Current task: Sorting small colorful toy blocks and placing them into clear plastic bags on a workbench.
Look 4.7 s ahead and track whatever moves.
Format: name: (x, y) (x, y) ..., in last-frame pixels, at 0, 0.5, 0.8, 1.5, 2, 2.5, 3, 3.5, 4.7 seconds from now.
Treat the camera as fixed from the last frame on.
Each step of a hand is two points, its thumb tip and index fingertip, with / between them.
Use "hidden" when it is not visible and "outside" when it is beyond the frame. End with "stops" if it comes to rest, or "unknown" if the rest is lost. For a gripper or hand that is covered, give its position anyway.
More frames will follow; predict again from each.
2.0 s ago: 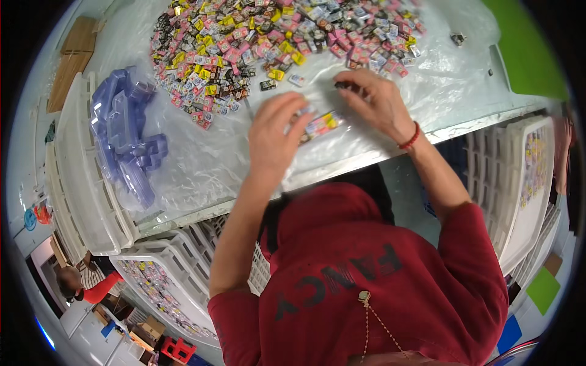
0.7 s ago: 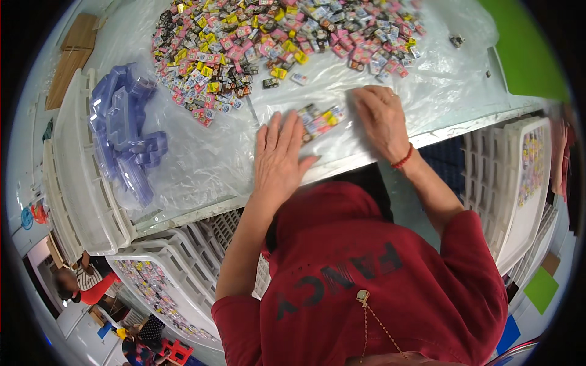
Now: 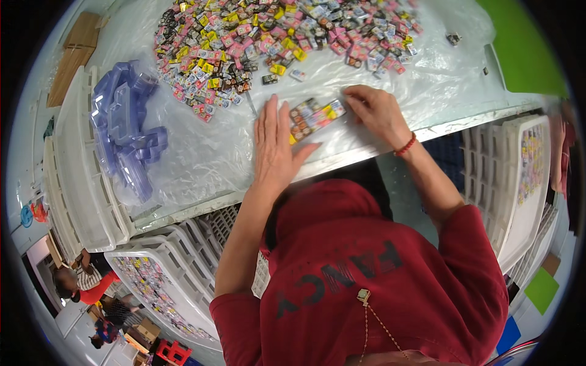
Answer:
clear blister tray filled with colorful blocks: (316, 120) (317, 123) (321, 112) (245, 121) (163, 287) (181, 304) (190, 323) (191, 318) (184, 322)
left hand: (315, 143)/(287, 103) (278, 128)/(256, 107) (278, 123)/(272, 109) (216, 149)/(218, 135) (171, 301)/(168, 296) (190, 318)/(190, 315) (196, 333)/(197, 331) (193, 331)/(194, 329) (183, 323)/(179, 324)
right hand: (350, 99)/(346, 91) (347, 100)/(342, 98) (353, 92)/(348, 90) (290, 91)/(284, 92) (210, 166)/(205, 163) (222, 158)/(219, 157) (227, 154)/(226, 152) (233, 143)/(233, 140) (232, 145)/(233, 142)

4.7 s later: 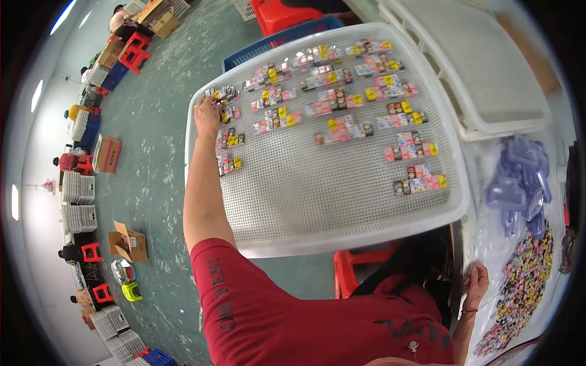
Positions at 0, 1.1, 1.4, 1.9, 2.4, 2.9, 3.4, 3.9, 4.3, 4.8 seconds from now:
clear blister tray filled with colorful blocks: (221, 106) (224, 102) (248, 98) (267, 93) (266, 90) (267, 92) (268, 99) (264, 94) stops
left hand: (218, 104)/(215, 96) (220, 100)/(220, 98) (257, 108)/(258, 105) (266, 109)/(270, 104) (267, 109)/(270, 102) (268, 111)/(274, 101) (276, 117)/(281, 108) (264, 108)/(269, 100) (268, 105)/(273, 96) (285, 99)/(267, 82)

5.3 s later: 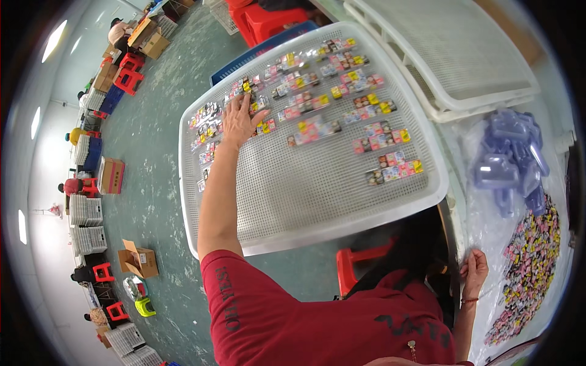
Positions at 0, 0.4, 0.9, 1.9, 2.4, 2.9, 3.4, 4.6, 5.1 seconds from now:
clear blister tray filled with colorful blocks: (247, 104) (244, 106) (247, 107) (285, 176) (285, 176) (285, 176) (285, 176) (289, 176) (284, 178)
left hand: (265, 113)/(246, 94) (255, 110)/(238, 96) (247, 116)/(245, 106) (268, 155)/(267, 148) (255, 99)/(252, 92) (241, 100)/(239, 96) (249, 102)/(248, 101) (289, 188)/(280, 158) (288, 185)/(280, 157)
right hand: (472, 253)/(470, 251) (472, 253)/(470, 252) (472, 254)/(470, 251) (482, 223)/(481, 217) (480, 229)/(478, 225) (473, 230)/(471, 225) (471, 231)/(469, 227) (466, 236)/(465, 230) (464, 235)/(463, 230)

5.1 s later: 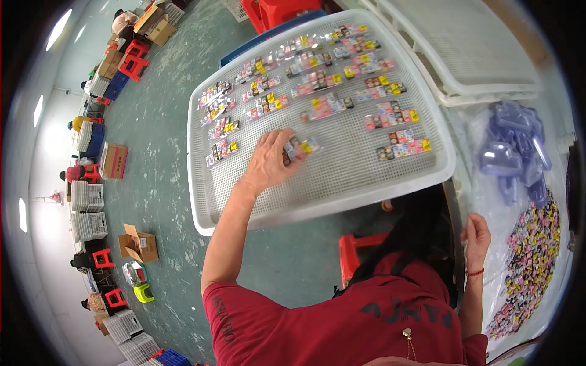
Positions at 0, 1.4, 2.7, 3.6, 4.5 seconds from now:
clear blister tray filled with colorful blocks: (296, 150) (253, 88) (396, 108) hidden hidden
clear plastic blister tray: hidden hidden (516, 173) (504, 161) (487, 303)
left hand: (298, 160)/(292, 131) (249, 74)/(249, 74) (502, 183)/(506, 177) (492, 171)/(500, 161) (483, 289)/(485, 297)
right hand: (469, 221)/(468, 215) (466, 228)/(465, 222) (462, 270)/(464, 266) (474, 299)/(475, 294) (493, 303)/(495, 294)

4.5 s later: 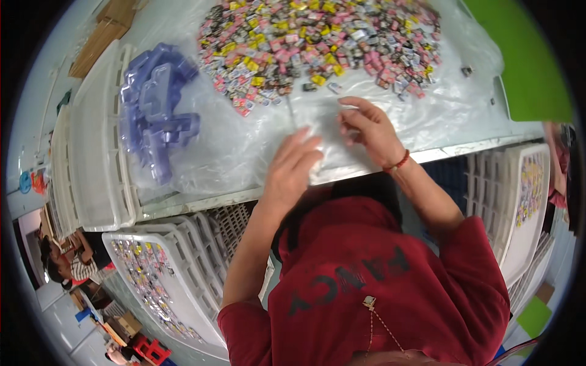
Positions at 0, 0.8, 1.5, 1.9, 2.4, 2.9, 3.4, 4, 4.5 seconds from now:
clear plastic blister tray: (322, 146) (337, 132) (337, 132) (337, 132) (337, 132) (337, 132) (337, 132) (330, 137) (335, 134)
yellow toy block: (319, 80) (319, 80) (319, 78) (315, 77) (327, 132) (330, 133) (324, 137) (316, 139) (320, 139)
yellow toy block: hidden (336, 71) (336, 69) (337, 84) (338, 105) (343, 124) (331, 138) (323, 138) (329, 138)
left hand: (301, 156)/(313, 149) (323, 117)/(324, 107) (317, 97)/(314, 87) (310, 83)/(308, 74) (323, 139)/(320, 131) (326, 141)/(323, 131) (319, 147)/(318, 139) (318, 154)/(312, 138) (267, 117)/(259, 107)
right hand: (344, 112)/(337, 99) (356, 92)/(353, 84) (345, 86)/(342, 80) (336, 71)/(329, 66) (343, 108)/(338, 97) (346, 128)/(344, 118) (335, 142)/(333, 131) (332, 148)/(328, 136) (301, 110)/(292, 103)

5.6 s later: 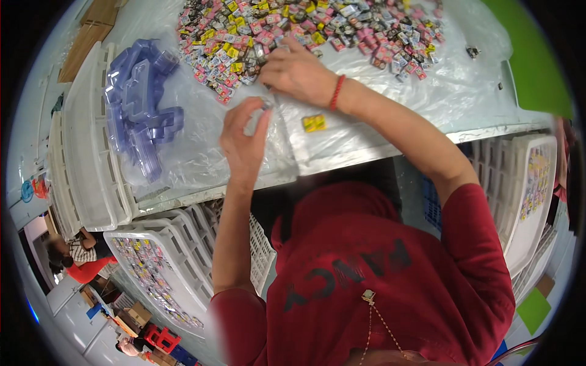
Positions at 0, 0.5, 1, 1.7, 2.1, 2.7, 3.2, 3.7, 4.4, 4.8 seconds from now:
pale blue toy block: (266, 105) (327, 122) (326, 119) (327, 122) (327, 122) (327, 122) hidden hidden hidden hidden
black and orange toy block: hidden hidden hidden (278, 80) (279, 82) (278, 82) (345, 118) (349, 119) (339, 121) (339, 120)
black toy block: hidden hidden hidden hidden (314, 78) (355, 100) (354, 115) (356, 116) (346, 120) (351, 117)
left hand: (266, 112)/(258, 104) (325, 130)/(324, 119) (326, 131)/(323, 124) (282, 84)/(274, 74) (284, 88)/(275, 75) (284, 91)/(273, 77) (343, 126)/(340, 115) (343, 126)/(340, 119) (339, 137)/(339, 122) (328, 137)/(327, 122)
right hand: (277, 87)/(268, 78) (340, 126)/(338, 113) (342, 134)/(338, 121) (298, 72)/(291, 66) (315, 84)/(315, 73) (356, 110)/(361, 98) (354, 123)/(356, 110) (358, 123)/(359, 111) (357, 135)/(352, 120) (378, 58)/(377, 46)

